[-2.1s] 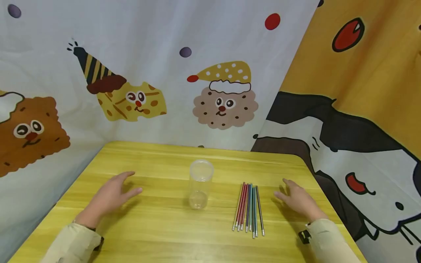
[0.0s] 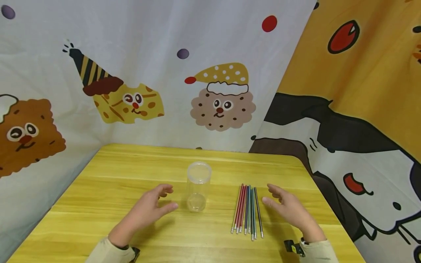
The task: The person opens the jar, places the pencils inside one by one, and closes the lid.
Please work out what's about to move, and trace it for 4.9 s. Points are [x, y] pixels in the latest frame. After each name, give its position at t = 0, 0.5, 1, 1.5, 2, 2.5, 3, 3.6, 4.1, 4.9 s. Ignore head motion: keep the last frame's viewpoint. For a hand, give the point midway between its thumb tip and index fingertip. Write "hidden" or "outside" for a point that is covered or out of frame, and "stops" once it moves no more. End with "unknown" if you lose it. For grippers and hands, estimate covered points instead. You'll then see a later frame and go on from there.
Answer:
left hand: [176, 196] [182, 198] [188, 200] [194, 198] [199, 192] [204, 191] [205, 191] [205, 195] [204, 195] [205, 192]
right hand: [266, 192] [262, 192] [259, 194] [254, 196] [248, 198] [244, 198] [222, 178] [205, 175] [202, 173] [201, 174]

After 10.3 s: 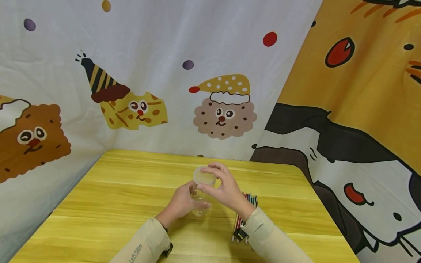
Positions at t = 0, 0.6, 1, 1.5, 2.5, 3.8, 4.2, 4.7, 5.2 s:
clear round plastic lid: [205, 177] [205, 177] [205, 177] [205, 176] [205, 176] [236, 166] [271, 173] [277, 183] [276, 185]
right hand: [200, 179] [201, 178] [201, 178] [201, 178] [201, 177] [234, 166] [269, 172] [277, 180] [276, 184]

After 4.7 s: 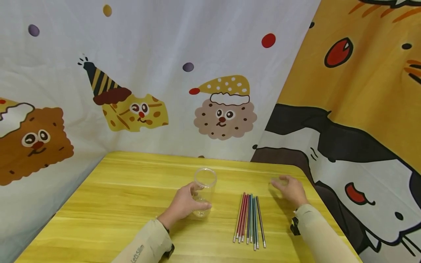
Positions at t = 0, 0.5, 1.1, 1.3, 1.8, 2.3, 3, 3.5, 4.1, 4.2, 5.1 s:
right hand: [277, 180] [277, 184] [276, 186] [276, 186] [276, 186] [276, 186] [281, 182] [271, 192] [261, 201] [261, 201] [266, 200]

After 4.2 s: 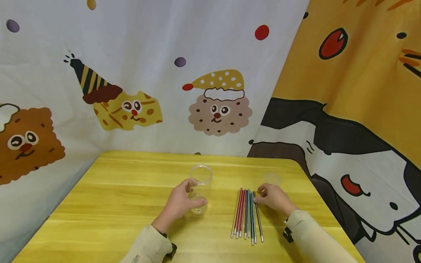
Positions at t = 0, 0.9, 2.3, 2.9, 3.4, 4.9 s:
black pencil: [258, 216] [265, 214] [271, 208] [264, 180] [250, 149] [201, 190]
right hand: [257, 196] [263, 196] [265, 196] [265, 162] [270, 137] [200, 173]

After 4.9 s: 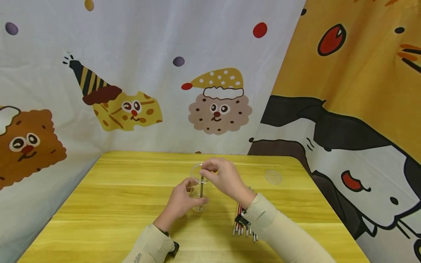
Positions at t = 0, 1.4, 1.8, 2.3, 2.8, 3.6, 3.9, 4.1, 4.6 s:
teal pencil: [255, 215] [255, 215] [255, 215] [255, 215] [255, 215] [256, 215] [257, 215] [261, 214] [273, 211]
right hand: [201, 172] [202, 168] [212, 165] [256, 181] [260, 194] [257, 196] [257, 195] [260, 195] [264, 194]

